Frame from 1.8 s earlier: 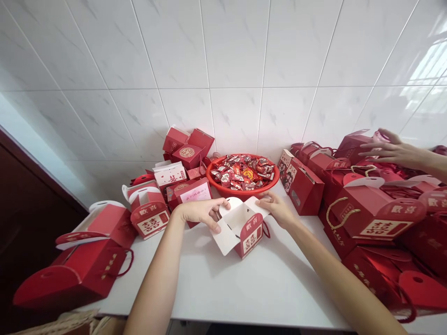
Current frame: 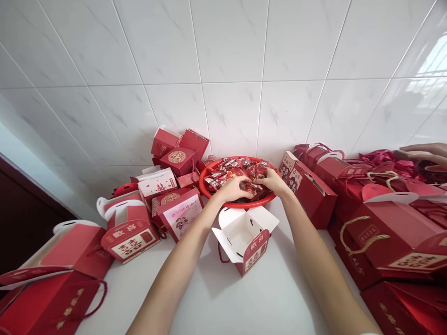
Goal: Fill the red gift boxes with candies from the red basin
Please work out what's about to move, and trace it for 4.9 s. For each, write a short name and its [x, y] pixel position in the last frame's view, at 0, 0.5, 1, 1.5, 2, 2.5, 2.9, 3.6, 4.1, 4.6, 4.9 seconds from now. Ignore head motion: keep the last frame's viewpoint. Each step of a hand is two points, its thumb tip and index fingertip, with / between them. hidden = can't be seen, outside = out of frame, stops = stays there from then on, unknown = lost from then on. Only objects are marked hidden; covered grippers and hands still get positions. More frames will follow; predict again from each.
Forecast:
handful of red wrapped candies: hidden [257, 176] [253, 178] [255, 175] [251, 183] [251, 179] [253, 176] [261, 167] [260, 167] [257, 170] [256, 171]
left hand: [252, 197]/[253, 184] [246, 180]/[247, 174] [247, 179]/[248, 174] [249, 180]/[248, 175] [243, 179]/[247, 174] [239, 176]/[242, 169] [234, 176]/[240, 169] [250, 197]/[248, 179] [247, 180]/[246, 177] [242, 175]/[239, 171] [242, 177]/[237, 166]
right hand: [251, 182]/[255, 178] [250, 175]/[255, 177] [249, 178]/[254, 181] [252, 173]/[258, 174] [253, 191]/[252, 190] [250, 174]/[250, 175] [249, 173]/[251, 173] [261, 164]/[266, 165] [260, 165]/[264, 165] unknown

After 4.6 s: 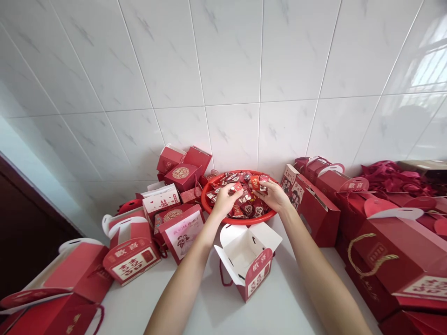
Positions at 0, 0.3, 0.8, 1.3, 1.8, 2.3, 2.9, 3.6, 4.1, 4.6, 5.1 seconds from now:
handful of red wrapped candies: [258, 184] [257, 186] [256, 193] [262, 194] [268, 189] [268, 188] [269, 190] [269, 189] [253, 203] [244, 234] [242, 267]
left hand: [244, 190]/[241, 185] [243, 192]/[238, 181] [246, 199]/[244, 186] [244, 198]/[250, 187] [234, 186]/[241, 178] [236, 187]/[235, 171] [237, 190]/[242, 177] [242, 194]/[247, 186] [244, 175]/[243, 181] [241, 218]/[246, 221] [223, 270]/[228, 243]

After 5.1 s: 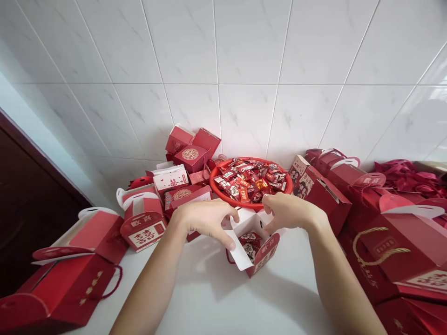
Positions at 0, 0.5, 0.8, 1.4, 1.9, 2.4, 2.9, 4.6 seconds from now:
small red gift box with cord handles: [254, 247] [256, 253] [256, 260] [261, 265] [263, 263] [263, 254] [264, 256] outside
left hand: [233, 247]/[236, 224] [239, 252]/[233, 234] [247, 248]/[244, 226] [253, 256]/[249, 245] [266, 265]/[257, 245] [263, 253]/[259, 231] [263, 253]/[264, 232] [332, 316]/[335, 310]
right hand: [268, 231]/[270, 216] [274, 250]/[270, 228] [272, 254]/[263, 236] [271, 257]/[268, 236] [274, 235]/[269, 238] [287, 244]/[292, 254] [302, 243]/[292, 232] outside

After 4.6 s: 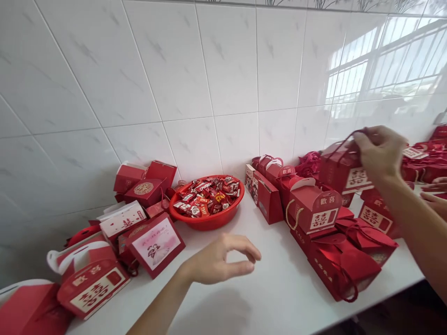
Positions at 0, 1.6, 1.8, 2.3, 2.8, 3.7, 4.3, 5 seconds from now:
small red gift box with cord handles: [347, 170] [315, 174] stops
red gift box with pink wedding couple picture: [156, 245] [157, 249] [162, 246] [192, 247] [211, 248] [214, 256] stops
left hand: [255, 269]/[260, 266] [125, 248]/[125, 235] [146, 245]/[144, 238] [206, 232]/[200, 218] [193, 214]/[196, 211] [198, 206]/[201, 206] [211, 216]/[216, 208] [210, 211]/[211, 202]
right hand: [353, 133]/[354, 133] [214, 249]/[215, 250] [198, 259]/[202, 261] [192, 218]/[204, 229] [199, 216]/[216, 215] [207, 205]/[216, 210] [216, 214]/[215, 204] [210, 207]/[214, 202]

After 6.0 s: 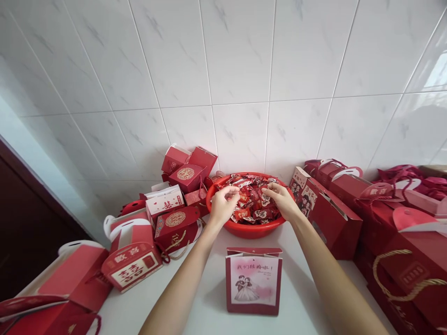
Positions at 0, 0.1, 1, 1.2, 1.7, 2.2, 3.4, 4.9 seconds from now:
handful of red and gold wrapped candies: [266, 195] [266, 196] [265, 196] [266, 196] [266, 191] [265, 193] [258, 199] [277, 191]
left hand: [237, 195]/[240, 191] [227, 195]/[232, 189] [225, 183]/[217, 173] [228, 188]/[220, 183] [239, 199]/[244, 197] [244, 212]/[247, 201] [241, 197]/[241, 191] [249, 192]/[254, 194]
right hand: [259, 188]/[266, 192] [260, 188]/[266, 191] [259, 192]/[260, 189] [262, 193]/[260, 188] [263, 194]/[262, 188] [264, 195]/[265, 189] [251, 195]/[255, 196] [278, 183]/[283, 185]

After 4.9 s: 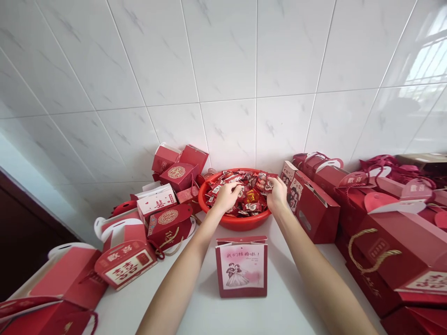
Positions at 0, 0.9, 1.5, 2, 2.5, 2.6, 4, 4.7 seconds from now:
handful of red and gold wrapped candies: [265, 184] [254, 180] [264, 178] [259, 181] [256, 182] [256, 183] [267, 177] [266, 178]
left hand: [239, 186]/[244, 189] [242, 178]/[239, 170] [248, 201]/[247, 196] [245, 180]/[242, 178] [247, 181]/[244, 179] [247, 181]/[244, 179] [260, 209]/[266, 203] [252, 208]/[258, 199]
right hand: [265, 176]/[270, 179] [255, 178]/[259, 178] [268, 175]/[272, 178] [266, 175]/[268, 177] [261, 174]/[263, 177] [260, 174]/[262, 177] [269, 174]/[277, 179] [268, 174]/[275, 177]

